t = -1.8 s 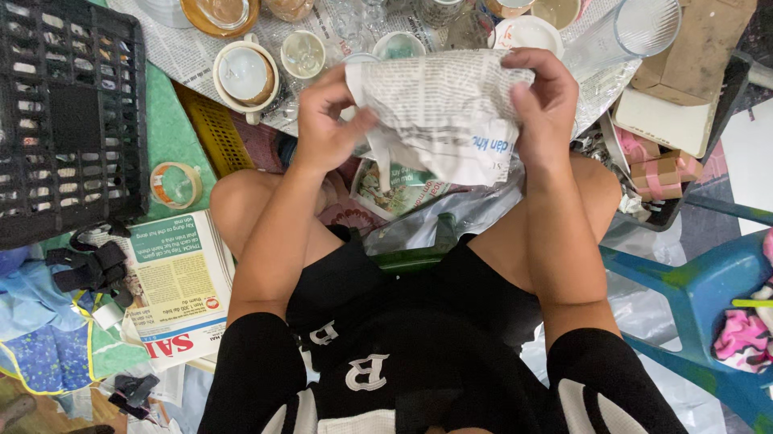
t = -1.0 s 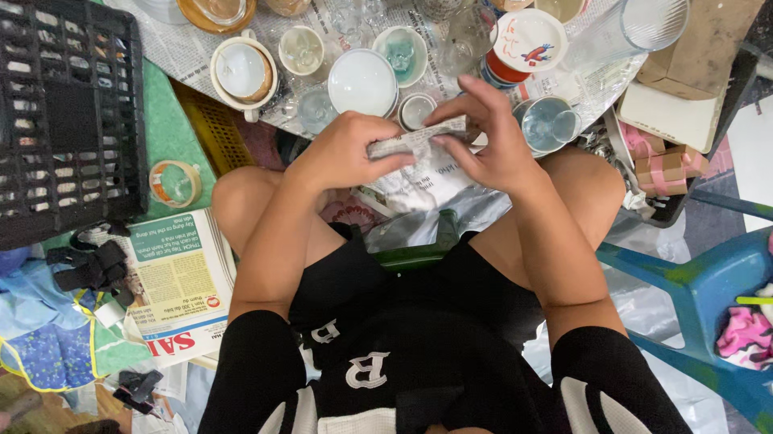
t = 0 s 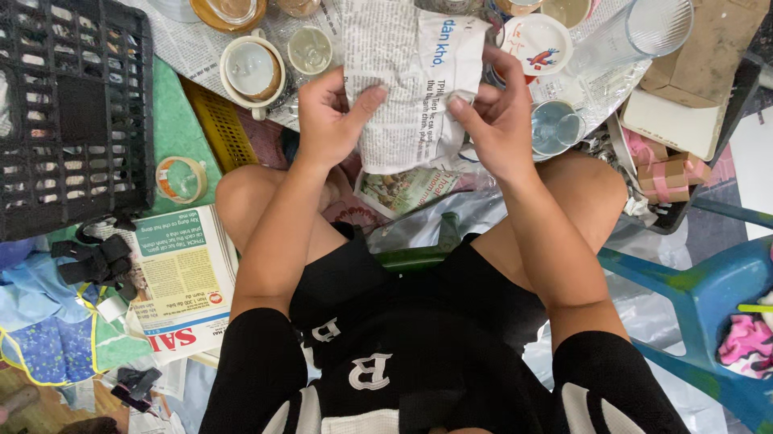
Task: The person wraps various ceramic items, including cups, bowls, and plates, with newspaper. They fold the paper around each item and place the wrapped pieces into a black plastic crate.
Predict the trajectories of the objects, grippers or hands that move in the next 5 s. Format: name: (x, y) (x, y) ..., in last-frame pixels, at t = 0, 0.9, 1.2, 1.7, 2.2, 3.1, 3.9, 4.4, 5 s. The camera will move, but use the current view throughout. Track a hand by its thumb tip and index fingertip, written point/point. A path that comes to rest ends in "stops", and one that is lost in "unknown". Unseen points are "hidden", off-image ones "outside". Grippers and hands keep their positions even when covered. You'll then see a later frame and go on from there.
white newspaper sheet with black text: (411, 84) (423, 111) (415, 130) (431, 106) (429, 123) (431, 106) (416, 110) (412, 104) hidden
left hand: (382, 93)/(382, 82) (367, 121)/(388, 107) (403, 125)/(404, 105) (410, 115)/(413, 92) (410, 125)/(414, 119) (406, 111)/(406, 93) (393, 108)/(400, 82) (392, 99)/(397, 84) unknown
right hand: (454, 101)/(480, 54) (446, 112)/(473, 53) (440, 132)/(462, 57) (452, 119)/(465, 74) (451, 112)/(452, 101) (436, 120)/(443, 79) (432, 112)/(448, 57) (427, 107)/(422, 99) (317, 215)/(294, 187)

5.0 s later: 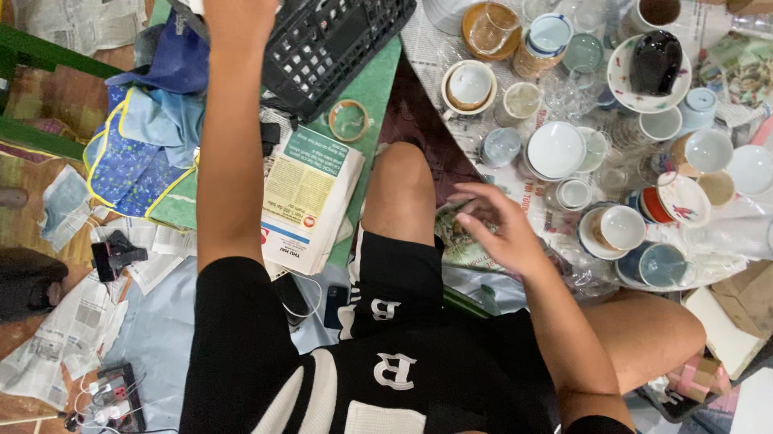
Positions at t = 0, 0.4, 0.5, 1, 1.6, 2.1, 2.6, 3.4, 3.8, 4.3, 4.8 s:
newspaper sheet with green colour photos: (743, 66) (743, 66) (743, 66) (758, 68) (767, 69) (744, 73) (731, 98) (686, 186) (671, 171) (635, 201) (628, 189)
right hand: (461, 220)/(459, 189) (438, 238)/(434, 208) (439, 239)/(436, 210) (552, 229)/(557, 203) (738, 88)/(750, 87) (725, 70)/(737, 84) unknown

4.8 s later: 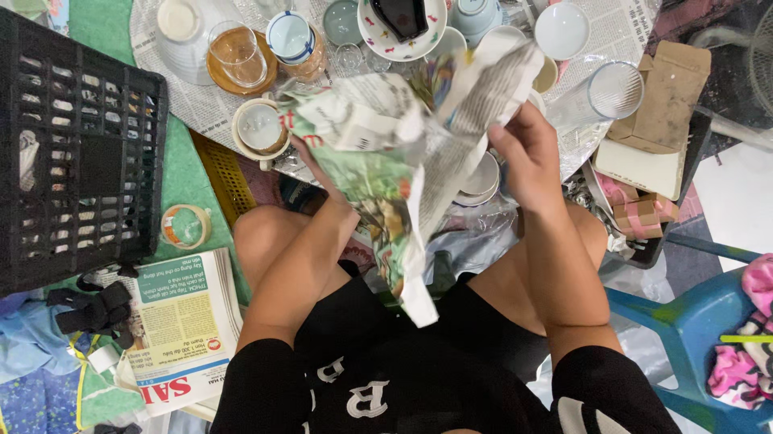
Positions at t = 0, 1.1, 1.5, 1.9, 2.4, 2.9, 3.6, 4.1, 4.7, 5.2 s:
newspaper sheet with green colour photos: (399, 151) (362, 104) (340, 104) (400, 162) (399, 145) (402, 147) (417, 121) (442, 168) (438, 165) (436, 153)
pale green ceramic bowl with handle: hidden (409, 160) outside outside outside outside outside hidden hidden hidden
left hand: (292, 137)/(348, 97) (285, 98)/(328, 71) (258, 82)/(288, 56) (350, 97)/(379, 93) (338, 93)/(377, 92) (332, 88)/(370, 83) (300, 115)/(322, 69) (370, 138)/(343, 71) (355, 131)/(357, 108) (357, 146)/(353, 109)
right hand: (487, 130)/(484, 116) (430, 194)/(441, 177) (516, 38)/(533, 18) outside outside outside (465, 101)/(469, 79) (492, 123)/(490, 115) (511, 127)/(513, 102) (521, 120)/(524, 105)

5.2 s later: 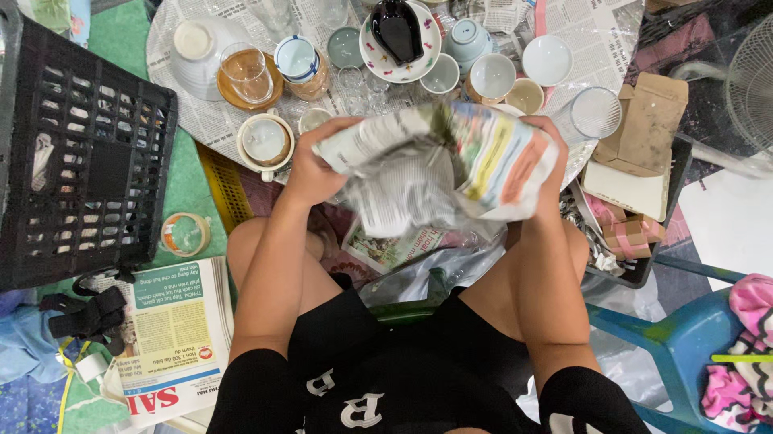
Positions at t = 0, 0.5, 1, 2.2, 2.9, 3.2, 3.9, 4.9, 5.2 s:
newspaper sheet with green colour photos: (437, 166) (423, 173) (411, 159) (436, 156) (417, 116) (418, 135) (428, 180) (413, 208) (425, 171)
left hand: (363, 158)/(360, 123) (328, 145)/(331, 151) (305, 154)/(316, 148) (389, 170)/(381, 164) (371, 142)/(369, 136) (371, 164)/(368, 156) (343, 167)/(360, 172) (401, 191)/(399, 179) (403, 158)/(396, 152)
right hand: (517, 136)/(519, 123) (556, 139)/(539, 109) (513, 135)/(522, 114) (504, 142)/(539, 102) (465, 152)/(464, 134) (474, 144)/(477, 128) (496, 162)/(485, 128) (449, 178)/(457, 159) (441, 169)/(454, 129)

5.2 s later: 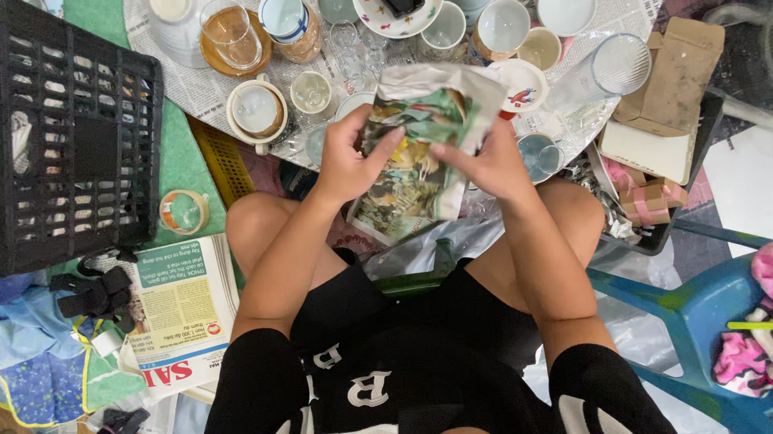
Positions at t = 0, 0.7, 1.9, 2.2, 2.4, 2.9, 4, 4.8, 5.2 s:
newspaper sheet with green colour photos: (423, 145) (423, 160) outside outside outside outside hidden hidden outside
left hand: (397, 131)/(390, 124) (361, 158)/(387, 158) outside outside (52, 121)/(54, 133) (59, 80)/(30, 100) (478, 154)/(477, 113) (479, 132)/(483, 84) (468, 128)/(470, 86)
right hand: (440, 143)/(455, 97) (447, 156)/(462, 125) (275, 196)/(248, 134) (184, 321)/(118, 290) (194, 351)/(130, 329) (243, 292)/(198, 256) outside outside outside

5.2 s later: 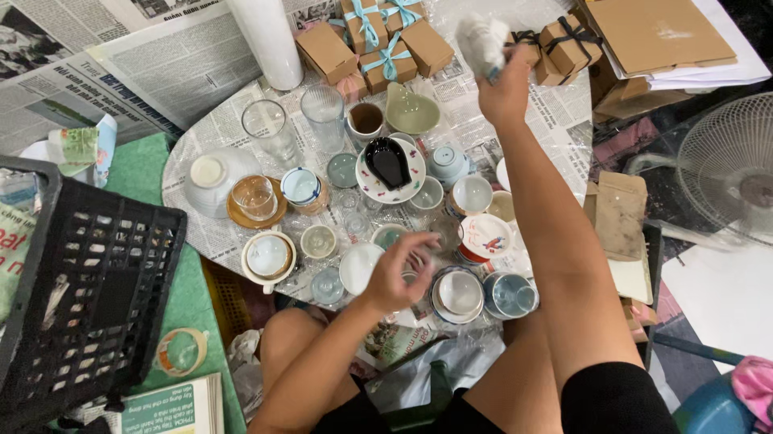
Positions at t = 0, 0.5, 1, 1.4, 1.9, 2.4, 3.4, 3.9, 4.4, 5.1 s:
newspaper sheet with blue headlines: (483, 46) (353, 215) (369, 249) (388, 247) (386, 248) (466, 312) (430, 273) (386, 221) (333, 391) outside
pink ceramic plate: hidden hidden hidden (358, 238) (477, 226) (496, 71) (476, 112) (472, 136) hidden hidden
left hand: (436, 266)/(433, 235) (342, 251)/(368, 225) (353, 264)/(367, 244) (360, 272)/(374, 251) (331, 244)/(340, 229) (405, 273)/(413, 270) (357, 236)/(363, 230) (324, 238)/(325, 217) outside/(266, 395) outside
right hand: (478, 78)/(502, 54) (391, 285)/(384, 277) (395, 339)/(405, 309) (414, 263)/(415, 254) (527, 210)/(523, 201) (523, 80)/(529, 83) (492, 120)/(499, 125) (482, 214)/(479, 164) (391, 343)/(386, 324) (358, 381)/(360, 373)

